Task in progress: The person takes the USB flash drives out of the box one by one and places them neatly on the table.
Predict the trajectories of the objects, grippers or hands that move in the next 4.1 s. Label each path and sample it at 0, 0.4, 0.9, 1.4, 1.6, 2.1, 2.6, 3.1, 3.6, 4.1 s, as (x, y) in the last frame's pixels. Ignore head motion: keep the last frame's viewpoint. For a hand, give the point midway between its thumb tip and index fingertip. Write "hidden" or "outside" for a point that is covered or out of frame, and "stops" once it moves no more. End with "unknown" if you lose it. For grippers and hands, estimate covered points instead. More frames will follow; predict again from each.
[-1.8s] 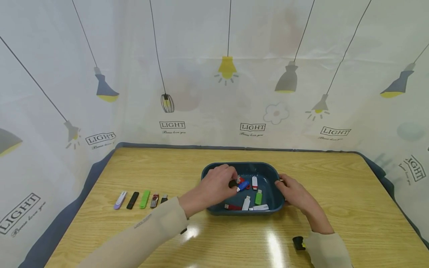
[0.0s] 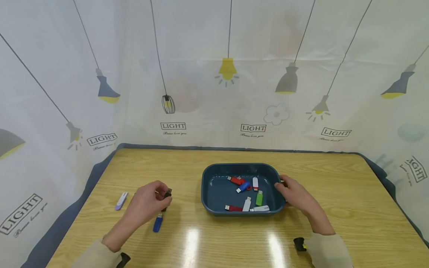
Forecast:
black USB flash drive: (167, 194) (155, 206) (150, 215) (150, 220) (150, 221) (150, 221) (149, 222) hidden hidden hidden
left hand: (173, 193) (162, 202) (157, 212) (157, 213) (157, 213) (156, 214) (164, 198) (193, 186) (222, 183) (232, 197)

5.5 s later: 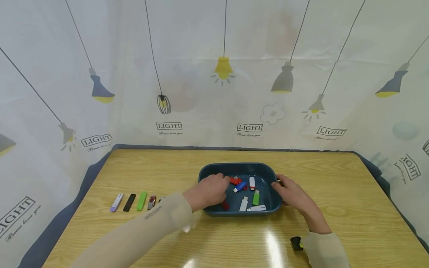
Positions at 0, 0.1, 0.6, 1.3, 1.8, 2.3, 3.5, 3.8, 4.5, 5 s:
dark red USB flash drive: (225, 205) (226, 205) (225, 203) (224, 201) (224, 200) (220, 193) (185, 188) (173, 192) (145, 208) (137, 217)
left hand: (227, 188) (226, 192) (225, 199) (223, 199) (223, 197) (222, 193) (190, 189) (179, 192) (152, 204) (144, 210)

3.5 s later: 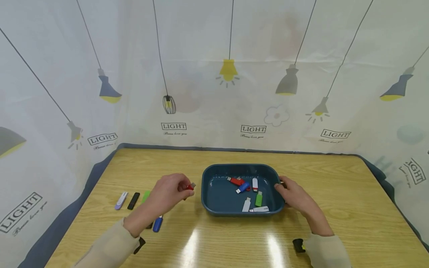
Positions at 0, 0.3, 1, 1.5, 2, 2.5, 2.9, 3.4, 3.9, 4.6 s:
dark red USB flash drive: (189, 188) (177, 191) (149, 206) (141, 215) (138, 222) (138, 222) (138, 223) (137, 223) hidden hidden
left hand: (194, 189) (183, 191) (156, 203) (148, 209) (147, 214) (146, 215) (146, 216) (148, 202) (197, 176) (230, 179)

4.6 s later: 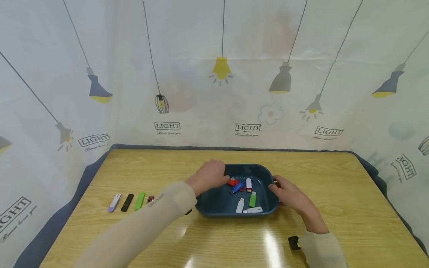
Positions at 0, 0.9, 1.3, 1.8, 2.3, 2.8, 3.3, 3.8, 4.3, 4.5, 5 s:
bright red USB flash drive: (231, 182) hidden hidden hidden hidden hidden hidden hidden (212, 178) (204, 177) (175, 182)
left hand: (225, 178) (231, 181) (230, 180) (229, 183) (229, 182) (229, 183) (228, 183) (224, 182) (212, 179) (207, 177) (181, 182)

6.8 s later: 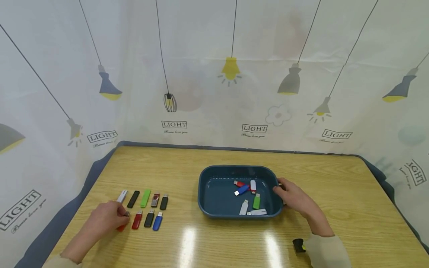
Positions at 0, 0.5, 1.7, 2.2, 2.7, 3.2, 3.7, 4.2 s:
left hand: (132, 213) (131, 214) (173, 182) (215, 177) (238, 180) (245, 182) (251, 186) (242, 186)

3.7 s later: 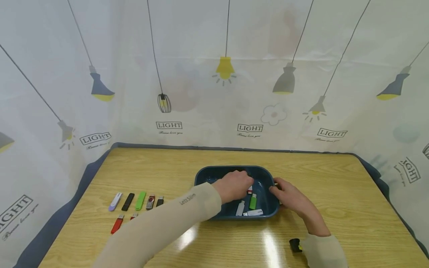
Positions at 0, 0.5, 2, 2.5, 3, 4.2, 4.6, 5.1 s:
blue USB flash drive: hidden hidden (232, 195) (228, 192) (219, 186) (169, 181) (146, 187) (128, 196)
left hand: (247, 187) (238, 186) (233, 191) (229, 190) (222, 186) (175, 181) (153, 187) (136, 196)

